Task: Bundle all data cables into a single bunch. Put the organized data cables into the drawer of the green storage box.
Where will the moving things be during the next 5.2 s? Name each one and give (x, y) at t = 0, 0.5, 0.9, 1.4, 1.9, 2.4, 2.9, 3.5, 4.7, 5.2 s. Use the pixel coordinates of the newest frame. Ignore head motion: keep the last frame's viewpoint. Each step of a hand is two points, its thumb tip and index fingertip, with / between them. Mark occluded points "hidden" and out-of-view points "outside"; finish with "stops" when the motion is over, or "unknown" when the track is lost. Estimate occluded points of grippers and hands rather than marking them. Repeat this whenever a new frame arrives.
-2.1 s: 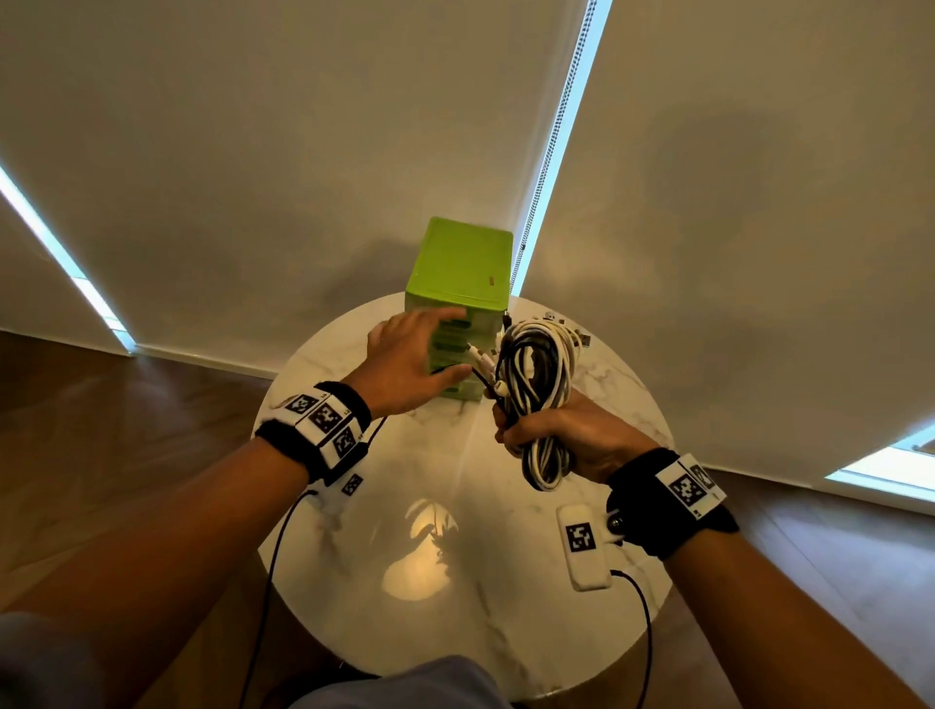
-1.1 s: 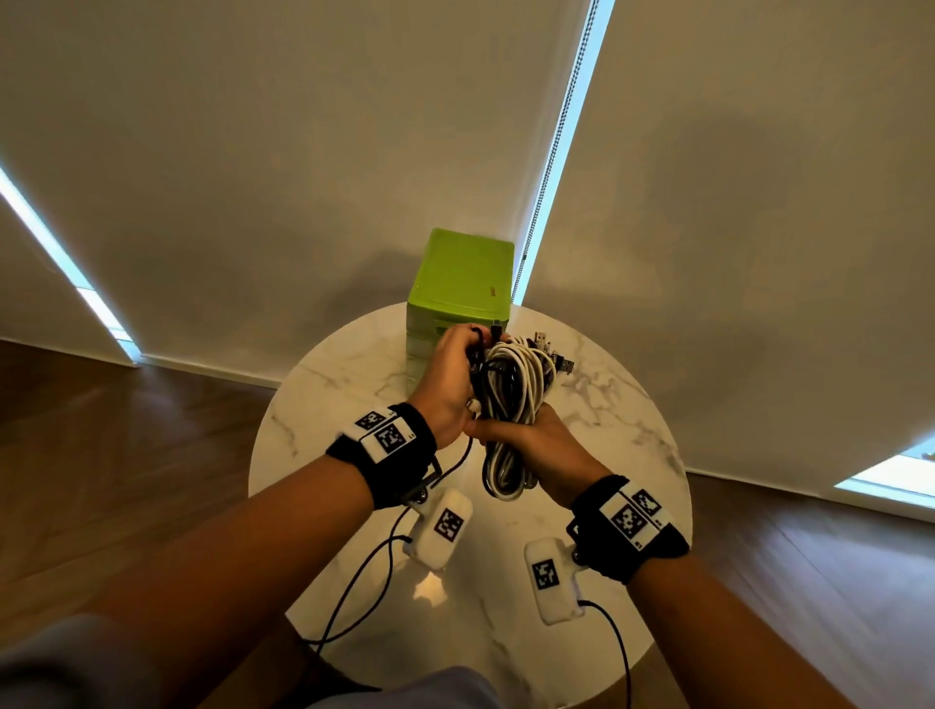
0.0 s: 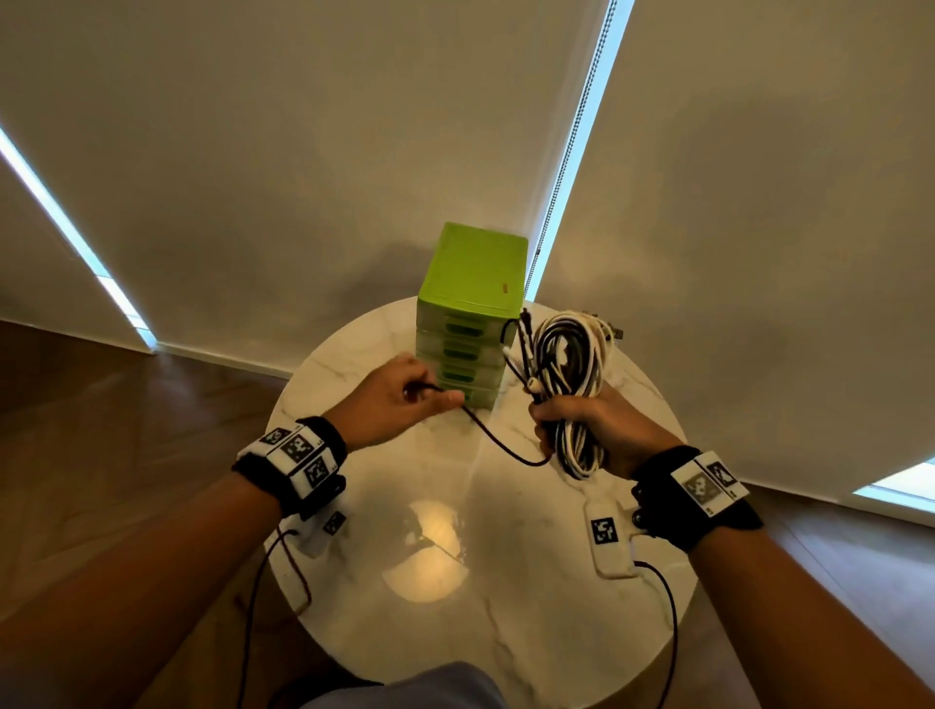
bundle of black and white data cables: (570, 383) (528, 393) (538, 402) (570, 361) (568, 378) (535, 394) (538, 394) (581, 362) (540, 386) (532, 403)
left hand: (459, 398)/(429, 402) (489, 327)/(474, 323) (510, 333)/(488, 323) (503, 433)/(527, 455) (476, 434)/(438, 430) (484, 354)/(506, 346) (486, 312)/(527, 320) (504, 415)/(511, 430) (508, 317)/(530, 324) (538, 401)/(537, 379)
right hand: (534, 411)/(531, 406) (486, 420)/(483, 389) (493, 425)/(490, 396) (529, 356)/(524, 364) (533, 406)/(527, 383) (499, 418)/(498, 388) (499, 415)/(502, 384) (538, 370)/(538, 369) (503, 402)/(501, 393) (497, 423)/(492, 430)

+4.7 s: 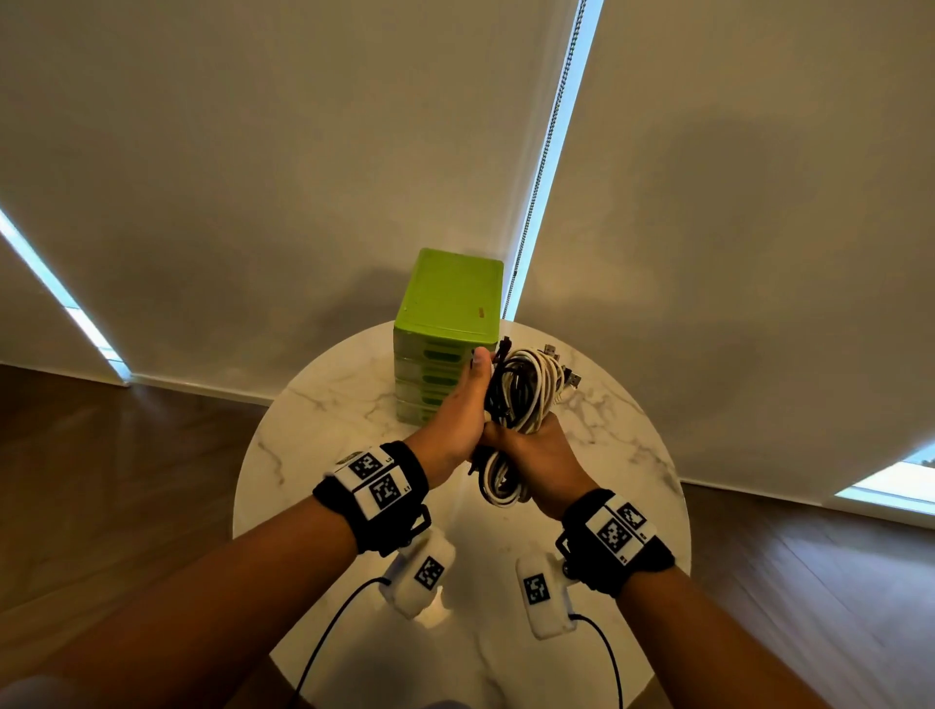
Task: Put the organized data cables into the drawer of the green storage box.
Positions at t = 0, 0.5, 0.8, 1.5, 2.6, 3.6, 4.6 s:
bundle of black and white data cables: (517, 414) (507, 433) (493, 439) (487, 449) (473, 472) (507, 442) (488, 493)
translucent drawer with green handle: (421, 415) (421, 415) (421, 415) (421, 415) (421, 415) (421, 415) (428, 473)
left hand: (481, 346)/(506, 351) (511, 435)/(513, 407) (502, 421)/(502, 374) (497, 417)/(494, 380) (494, 439)/(474, 402) (434, 422)/(440, 427) (416, 508)/(427, 516)
right hand: (480, 432)/(478, 422) (473, 456)/(468, 464) (448, 472)/(439, 451) (447, 472)/(438, 455) (448, 506)/(445, 469) (482, 454)/(486, 451) (460, 505)/(465, 502)

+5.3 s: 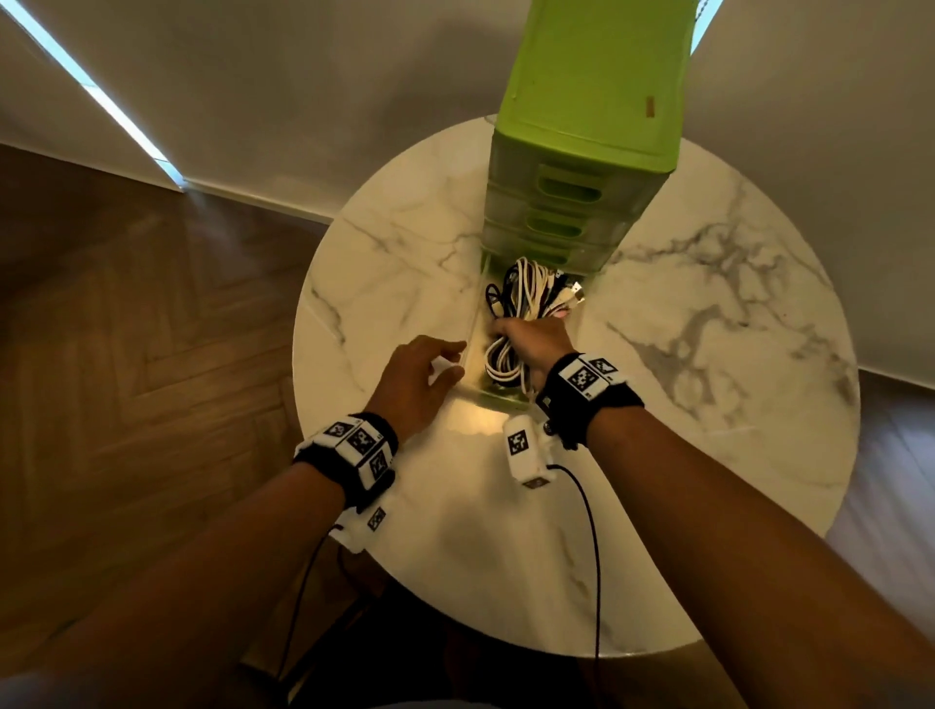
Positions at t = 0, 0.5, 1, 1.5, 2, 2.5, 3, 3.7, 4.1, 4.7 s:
bundle of black and white data cables: (520, 319) (508, 328) (515, 330) (511, 332) (515, 329) (514, 320) (522, 295) (525, 274) (531, 271) (540, 262)
translucent drawer with green handle: (504, 358) (504, 358) (504, 358) (504, 358) (504, 358) (507, 358) (519, 330) (521, 300) (527, 297) (534, 292)
left hand: (459, 366)/(461, 345) (506, 309)/(523, 269) (531, 319)/(556, 299) (519, 305)/(548, 289) (514, 304)/(540, 280) (527, 293)/(492, 217) (517, 248)/(502, 199) (515, 238)/(501, 187) (542, 257)/(501, 191) (532, 248)/(496, 191)
right hand: (484, 329)/(502, 321) (485, 321)/(499, 331) (498, 331)/(518, 320) (523, 338)/(552, 298) (478, 371)/(533, 317) (504, 410)/(533, 322) (514, 356)/(546, 276) (536, 327)/(545, 278) (544, 319)/(549, 279) (561, 306)/(552, 277)

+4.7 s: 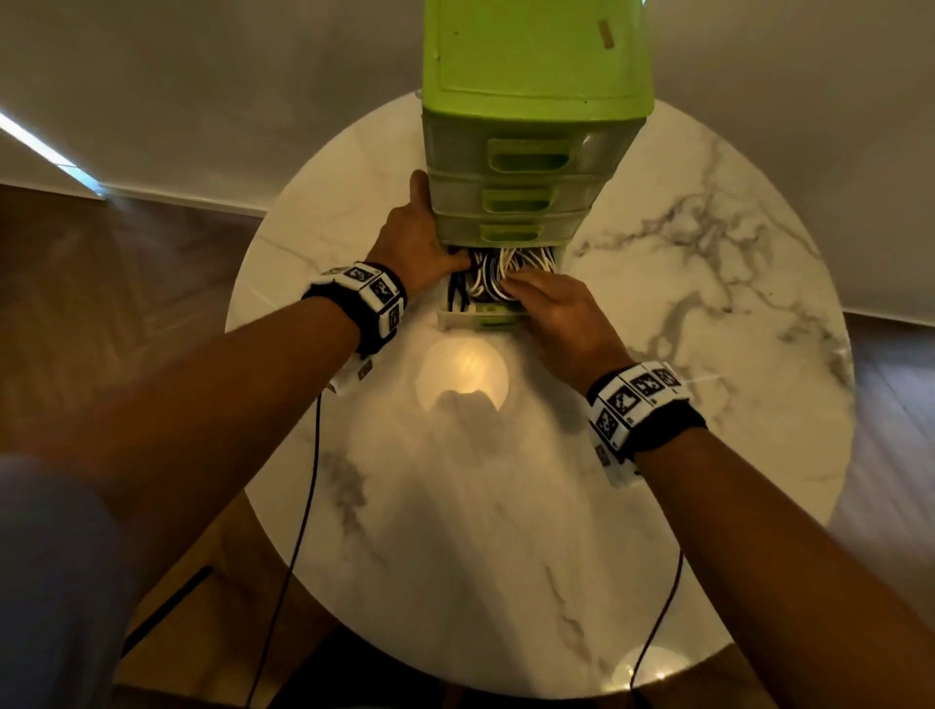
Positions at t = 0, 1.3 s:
translucent drawer with green handle: (491, 307) (496, 267)
left hand: (483, 256)/(434, 189) (447, 249)/(431, 220)
right hand: (523, 323)/(510, 288) (542, 267)/(572, 231)

